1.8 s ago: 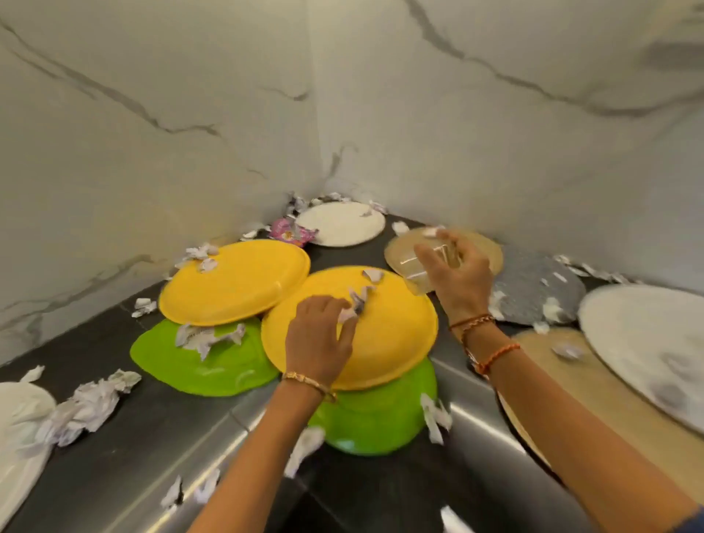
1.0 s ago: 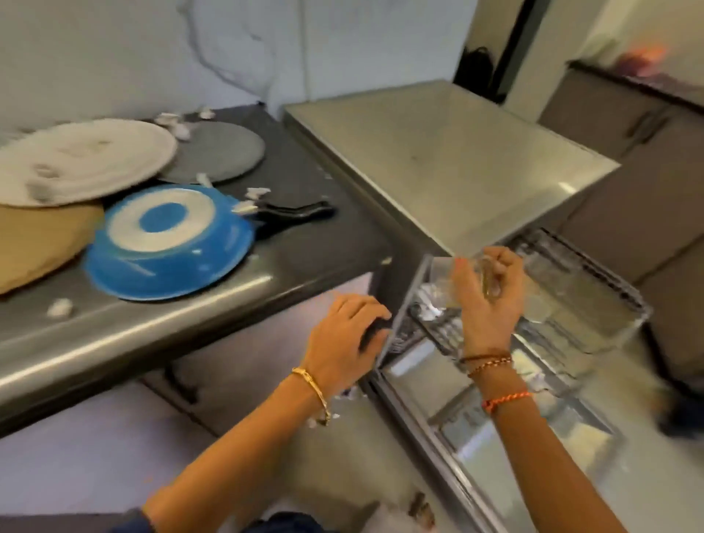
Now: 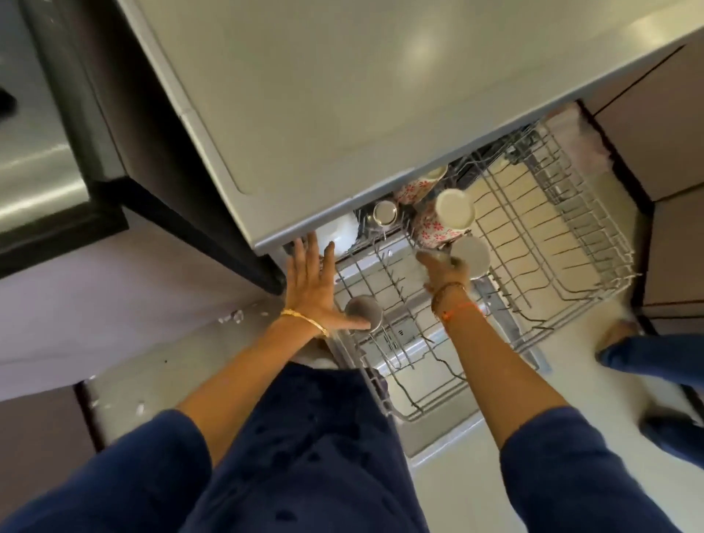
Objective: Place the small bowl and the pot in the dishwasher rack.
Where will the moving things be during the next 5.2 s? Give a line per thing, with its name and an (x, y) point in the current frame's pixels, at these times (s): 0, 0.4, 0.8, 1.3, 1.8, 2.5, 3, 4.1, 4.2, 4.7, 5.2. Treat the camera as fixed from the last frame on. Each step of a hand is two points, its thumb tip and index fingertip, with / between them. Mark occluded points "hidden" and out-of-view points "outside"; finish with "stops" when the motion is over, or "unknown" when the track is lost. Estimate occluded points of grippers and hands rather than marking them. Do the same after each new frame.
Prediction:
small clear glass: (436, 262) (407, 246) (400, 245) (400, 253) stops
blue frying pan: outside outside outside outside outside outside outside outside outside (517, 263) (602, 279)
left hand: (367, 324)/(329, 238) (356, 346)/(330, 245) (360, 343)/(329, 243) (357, 340)/(327, 243) (360, 339)/(327, 242) (285, 297)/(285, 288) outside unknown
right hand: (419, 251)/(442, 257) (408, 257)/(397, 227) (399, 266)/(395, 235) (398, 266)/(386, 234) (417, 268)/(414, 238) (301, 232)/(311, 214) outside outside outside/(39, 32) (631, 434)/(644, 363) (653, 363)/(654, 359)

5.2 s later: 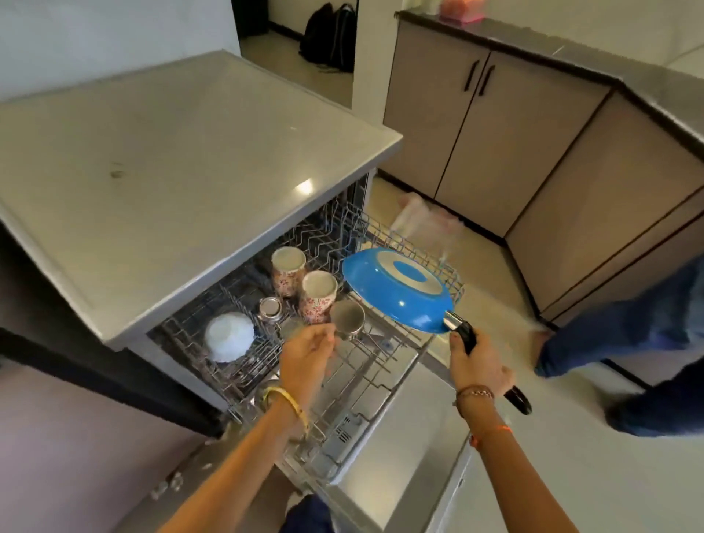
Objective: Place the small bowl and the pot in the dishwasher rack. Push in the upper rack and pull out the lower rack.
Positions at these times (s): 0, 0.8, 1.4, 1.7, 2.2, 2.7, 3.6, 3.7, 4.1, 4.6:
blue frying pan: (398, 288) (338, 251) stops
left hand: (330, 334)/(336, 328) (328, 270)/(299, 257) (321, 275)/(293, 271) (322, 280)/(292, 268) (327, 294)/(299, 276) (380, 410)/(378, 426) (365, 397)/(371, 420) (361, 398)/(367, 416) (374, 387)/(361, 376) (398, 364)/(369, 373)
right hand: (458, 331)/(465, 330) (379, 271)/(387, 276) (370, 277)/(380, 273) (372, 291)/(391, 273) (381, 331)/(400, 319) (426, 405)/(409, 364) (400, 367)/(396, 356) (402, 364)/(399, 357) (414, 339)/(403, 329) (414, 337)/(397, 334)

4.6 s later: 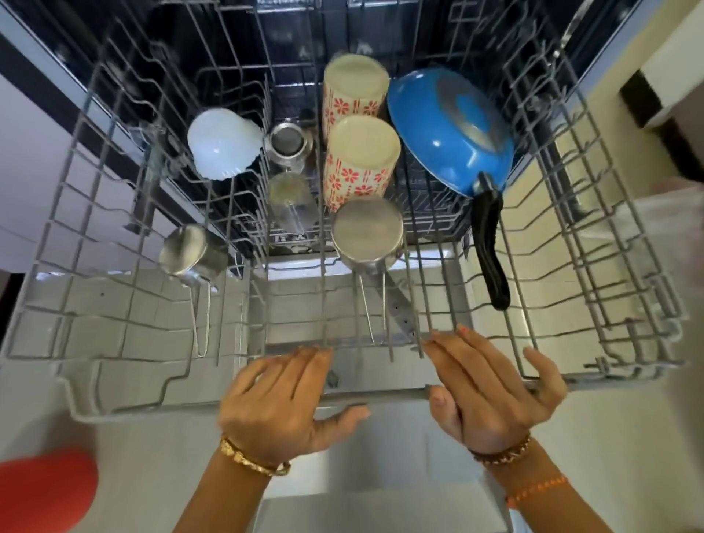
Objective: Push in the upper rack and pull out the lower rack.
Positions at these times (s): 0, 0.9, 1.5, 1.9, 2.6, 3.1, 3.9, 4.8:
upper dishwasher rack: (347, 225) (337, 54) (336, 23) (341, 38) (347, 135) stops
lower dishwasher rack: (357, 231) (357, 231) (357, 231) (357, 231) (348, 190) (347, 212) (354, 280) (355, 310)
left hand: (366, 384)/(323, 348) (352, 124)/(313, 115) (351, 82)/(308, 49) (326, 103)/(309, 67) (337, 239)/(327, 192) (336, 275)/(330, 232) (334, 384)/(339, 373) outside/(222, 493)
right hand: (441, 370)/(429, 336) (391, 122)/(410, 95) (386, 78)/(405, 40) (395, 102)/(431, 47) (352, 235)/(359, 189) (379, 266)/(366, 227) (391, 427)/(375, 362) outside

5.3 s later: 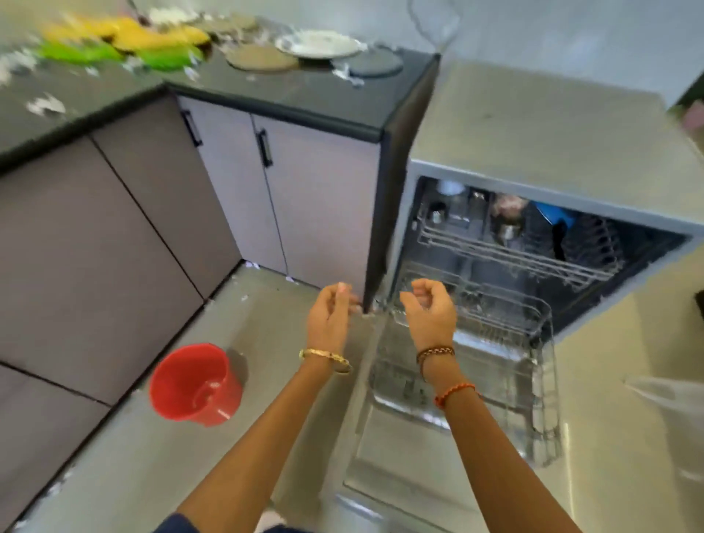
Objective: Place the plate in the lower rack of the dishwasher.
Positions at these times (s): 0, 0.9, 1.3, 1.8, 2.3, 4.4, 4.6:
tan speckled plate: (262, 57) (262, 57) (262, 57) (265, 65) (234, 49) (292, 41) (283, 16)
gray speckled plate: (370, 63) (370, 63) (370, 63) (370, 63) (370, 63) outside outside
left hand: (341, 287)/(353, 292) (207, 96)/(211, 101) (221, 52)/(226, 59) (235, 53)/(232, 61) (194, 34)/(203, 47) (253, 31)/(263, 38) (255, 4)/(263, 4)
right hand: (404, 296)/(409, 287) (294, 80)/(299, 84) (282, 60)/(300, 72) (283, 62)/(300, 62) (263, 49)/(267, 50) outside outside

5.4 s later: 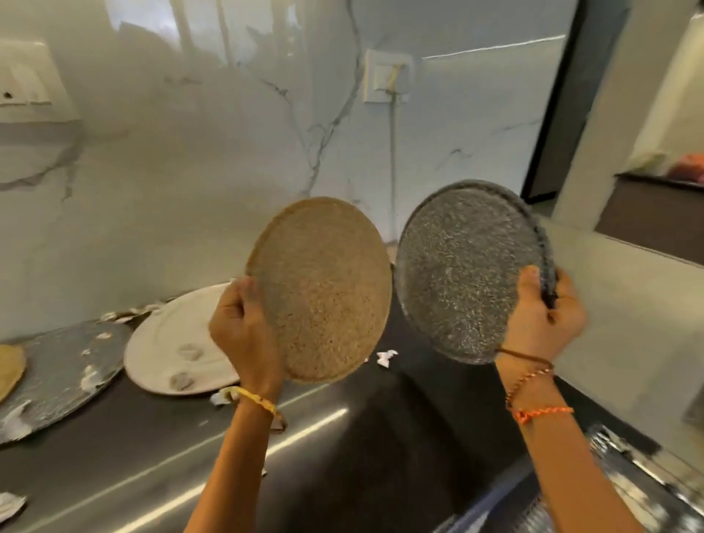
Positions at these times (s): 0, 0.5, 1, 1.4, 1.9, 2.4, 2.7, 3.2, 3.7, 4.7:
tan speckled plate: (319, 290) outside outside outside outside outside outside outside outside outside
gray speckled plate: (473, 271) outside outside outside outside outside outside outside stops
left hand: (247, 275)/(265, 300) outside outside outside/(703, 452) (692, 459)/(687, 458) (701, 461)/(694, 461) outside/(703, 462) outside outside outside
right hand: (533, 262)/(532, 254) outside outside outside outside outside outside outside outside outside

